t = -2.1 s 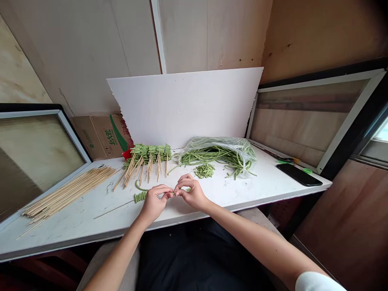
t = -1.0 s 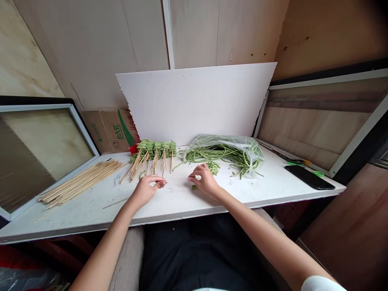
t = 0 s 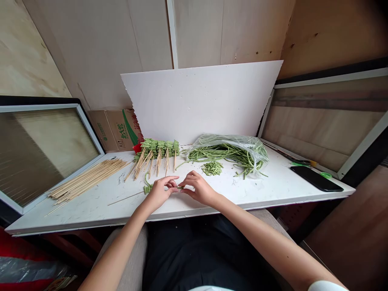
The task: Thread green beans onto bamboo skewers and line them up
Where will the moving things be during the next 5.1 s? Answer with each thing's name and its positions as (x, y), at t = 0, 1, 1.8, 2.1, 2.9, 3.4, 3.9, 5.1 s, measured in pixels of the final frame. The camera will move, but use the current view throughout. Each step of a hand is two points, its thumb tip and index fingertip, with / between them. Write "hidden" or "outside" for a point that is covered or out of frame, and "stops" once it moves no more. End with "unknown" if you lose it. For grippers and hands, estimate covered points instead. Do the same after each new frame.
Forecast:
long green bean: (164, 187) (167, 187) (159, 186) (160, 185) (172, 192) (173, 188) (177, 187) (170, 190)
left hand: (178, 188)/(179, 177) (178, 186)/(180, 190) (167, 181)/(171, 187) (171, 182)/(172, 186) (182, 193)/(182, 184) (178, 189)/(180, 188) (176, 186)/(181, 188) (179, 188)/(179, 196)
right hand: (179, 192)/(178, 188) (183, 185)/(180, 187) (203, 166)/(203, 168) (194, 184)/(195, 183) (181, 190)/(183, 190) (186, 188)/(186, 187) (183, 187)/(183, 187) (186, 189)/(182, 196)

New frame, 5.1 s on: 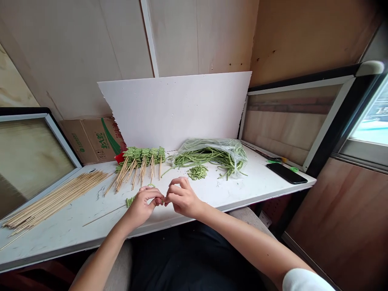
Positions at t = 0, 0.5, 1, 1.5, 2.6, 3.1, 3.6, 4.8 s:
long green bean: (152, 200) (151, 197) (157, 196) (155, 199) (156, 195) (157, 192) (153, 197) (151, 202)
left hand: (161, 196)/(162, 205) (159, 193)/(161, 194) (157, 192)/(161, 196) (156, 193)/(163, 197) (159, 194)/(166, 187) (158, 191)/(159, 192) (160, 192)/(161, 194) (159, 196)/(159, 206)
right hand: (169, 196)/(165, 204) (163, 196)/(163, 194) (162, 194)/(164, 195) (168, 190)/(167, 195) (163, 201)/(164, 194) (167, 193)/(169, 190) (162, 196)/(164, 193) (166, 195)/(163, 200)

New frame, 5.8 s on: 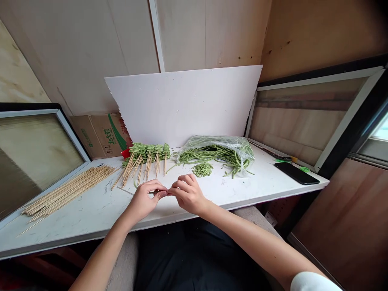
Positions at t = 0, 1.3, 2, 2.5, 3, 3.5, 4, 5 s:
long green bean: (155, 192) (109, 198) (148, 190) (156, 190) (160, 193) (163, 188) (165, 194) (136, 188)
left hand: (167, 191)/(168, 194) (151, 183)/(152, 186) (156, 185)/(164, 181) (162, 188)/(166, 185) (165, 193)/(171, 185) (167, 189)/(170, 188) (167, 190)/(170, 196) (151, 182)/(152, 188)
right hand: (172, 189)/(168, 191) (189, 173)/(191, 173) (185, 179)/(187, 181) (192, 197)/(190, 197) (171, 197)/(171, 191) (173, 188)/(173, 187) (169, 191)/(171, 193) (191, 165)/(192, 166)

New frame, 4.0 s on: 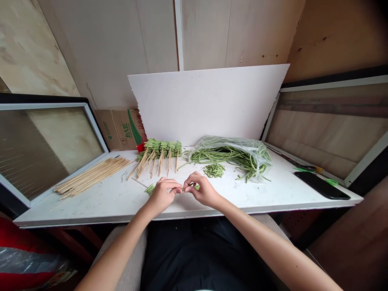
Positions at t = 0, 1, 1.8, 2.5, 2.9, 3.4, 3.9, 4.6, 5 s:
long green bean: (178, 190) (152, 181) (162, 183) (175, 184) (176, 186) (176, 190) (176, 189) (159, 183) (165, 184)
left hand: (180, 187)/(182, 193) (166, 177)/(167, 183) (172, 180)/(176, 180) (180, 185)/(181, 180) (180, 185)/(180, 186) (179, 188)/(183, 193) (181, 188)/(184, 192) (169, 181)/(170, 183) (173, 182)/(173, 184)
right hand: (183, 187)/(184, 189) (206, 164)/(207, 166) (196, 178)/(194, 182) (183, 184)/(183, 185) (182, 186)/(184, 185) (182, 188)/(184, 190) (184, 188)/(186, 189) (200, 173)/(199, 175) (194, 181)/(195, 184)

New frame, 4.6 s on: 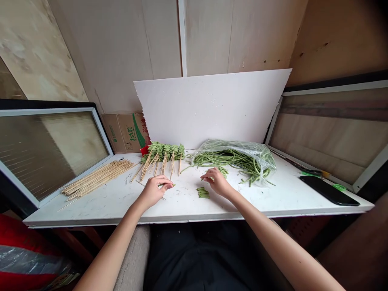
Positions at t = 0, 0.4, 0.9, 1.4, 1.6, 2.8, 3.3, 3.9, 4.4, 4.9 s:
long green bean: (163, 186) (168, 187) (175, 187) (182, 188) (181, 191) (183, 196) (183, 199) (177, 196) (178, 197) (181, 193)
left hand: (173, 184)/(174, 186) (176, 185)/(177, 187) (177, 187)/(182, 186) (182, 190)/(182, 190) (182, 191)/(183, 192) (181, 196)/(184, 203) (184, 199)/(188, 206) (181, 196)/(184, 203) (185, 197)/(187, 198) (185, 194)/(189, 191)
right hand: (203, 176)/(202, 179) (197, 184)/(198, 187) (194, 183)/(191, 181) (188, 187)/(186, 187) (185, 193)/(184, 190) (186, 194)/(185, 197) (187, 198)/(188, 198) (207, 175)/(208, 176) (199, 186)/(199, 186) (198, 184)/(200, 186)

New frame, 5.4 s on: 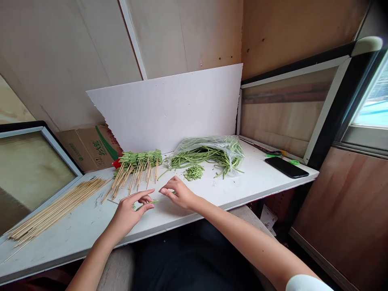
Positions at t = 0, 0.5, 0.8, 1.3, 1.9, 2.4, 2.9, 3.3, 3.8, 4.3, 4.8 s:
bamboo skewer with green bean pieces: (116, 203) (116, 203) (116, 203) (116, 203) (116, 203) (116, 203) (116, 203) (116, 203) (116, 203) (116, 203) (127, 207)
long green bean: (150, 201) (149, 200) (154, 199) (149, 207) (141, 205) (148, 202) (152, 203) (153, 199) (155, 203) (152, 199) (159, 184)
left hand: (154, 203)/(153, 190) (153, 202)/(154, 196) (153, 201)/(155, 200) (153, 202)/(154, 211) (145, 202)/(146, 205) (149, 203)/(154, 200) (154, 203)/(156, 190) (154, 200)/(154, 199) (152, 202)/(155, 204) (140, 201)/(145, 201) (115, 204)/(120, 201)
right hand: (161, 193)/(161, 196) (155, 199)/(156, 199) (153, 203)/(155, 199) (150, 203)/(154, 206) (176, 174)/(178, 175) (174, 186)/(174, 188) (154, 207)/(153, 202) (154, 202)/(154, 199) (155, 200)/(154, 204) (157, 198)/(156, 200) (163, 186)/(160, 184)

